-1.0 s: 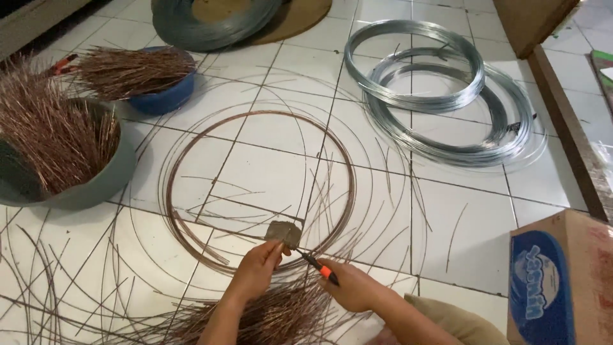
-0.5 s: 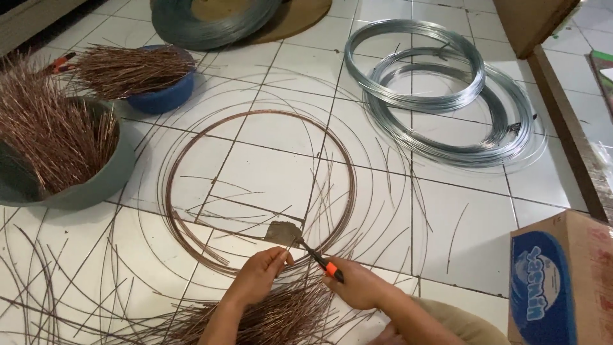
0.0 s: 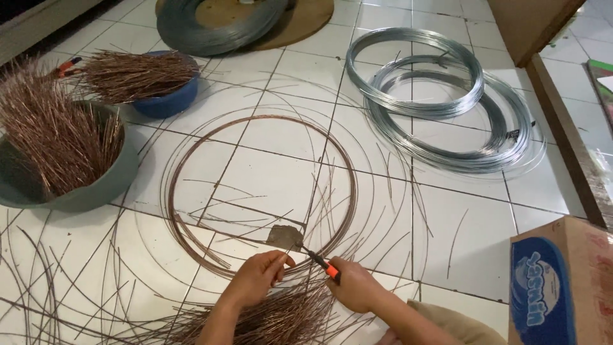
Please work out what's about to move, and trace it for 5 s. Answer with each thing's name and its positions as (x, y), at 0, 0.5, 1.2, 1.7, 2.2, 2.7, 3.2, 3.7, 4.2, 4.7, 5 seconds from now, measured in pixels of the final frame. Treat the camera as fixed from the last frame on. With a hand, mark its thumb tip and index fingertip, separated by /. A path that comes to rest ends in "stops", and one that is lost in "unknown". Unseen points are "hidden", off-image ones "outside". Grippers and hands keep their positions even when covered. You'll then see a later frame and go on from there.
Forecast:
black and orange wire cutters: (325, 265) (314, 279) (318, 286) (347, 250) (334, 260) (320, 279) (320, 285) (349, 256) (338, 258) (331, 260) (323, 278)
thin copper wire strand: (288, 251) (289, 177) (303, 171) (306, 233) (301, 245) (278, 188) (297, 170) (316, 209) (300, 236) (295, 240) (290, 185)
left hand: (284, 258)/(292, 269) (283, 182)/(295, 182) (301, 177)/(311, 190) (300, 237)/(303, 254) (297, 251)/(302, 268) (276, 191)/(287, 190) (297, 174)/(310, 180) (315, 214)/(319, 226) (297, 245)/(301, 262) (288, 242)/(296, 249) (286, 189)/(295, 190)
right hand: (332, 282)/(332, 279) (327, 293)/(328, 289) (331, 297)/(335, 297) (350, 266)/(351, 268) (337, 278)/(340, 280) (331, 292)/(332, 286) (332, 296)/(334, 296) (354, 273)/(354, 270) (339, 274)/(339, 277) (333, 278)/(338, 280) (332, 294)/(334, 287)

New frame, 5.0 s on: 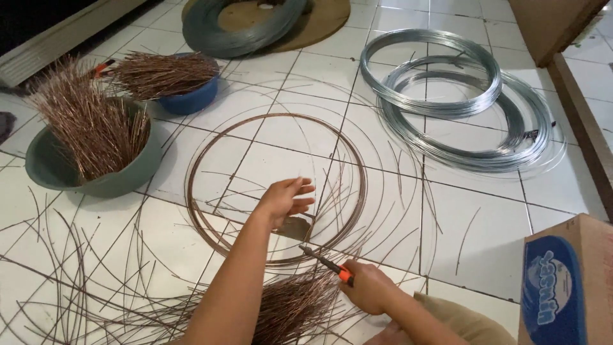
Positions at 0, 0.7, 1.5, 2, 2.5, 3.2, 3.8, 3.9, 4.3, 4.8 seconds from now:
black and orange wire cutters: (335, 268) (332, 277) (365, 233) (382, 221) (403, 211) (386, 220) (382, 222) (371, 223) (437, 202) (363, 229)
thin copper wire strand: (305, 177) (309, 165) (343, 199) (309, 213) (198, 241) (287, 218) (338, 239) (340, 246) (227, 236) (328, 248)
left hand: (300, 181)/(309, 183) (309, 167)/(321, 172) (345, 202)/(354, 204) (291, 224)/(305, 210) (197, 239)/(202, 243) (282, 221)/(295, 215) (330, 249)/(343, 236) (334, 252)/(348, 235) (221, 236)/(229, 232) (306, 245)/(328, 249)
right hand: (344, 284)/(346, 278) (342, 288)/(348, 287) (350, 251)/(353, 252) (368, 233)/(366, 237) (387, 219)/(385, 222) (370, 231)/(368, 226) (366, 237)/(357, 227) (361, 241)/(355, 232) (422, 204)/(416, 201) (355, 244)/(352, 239)

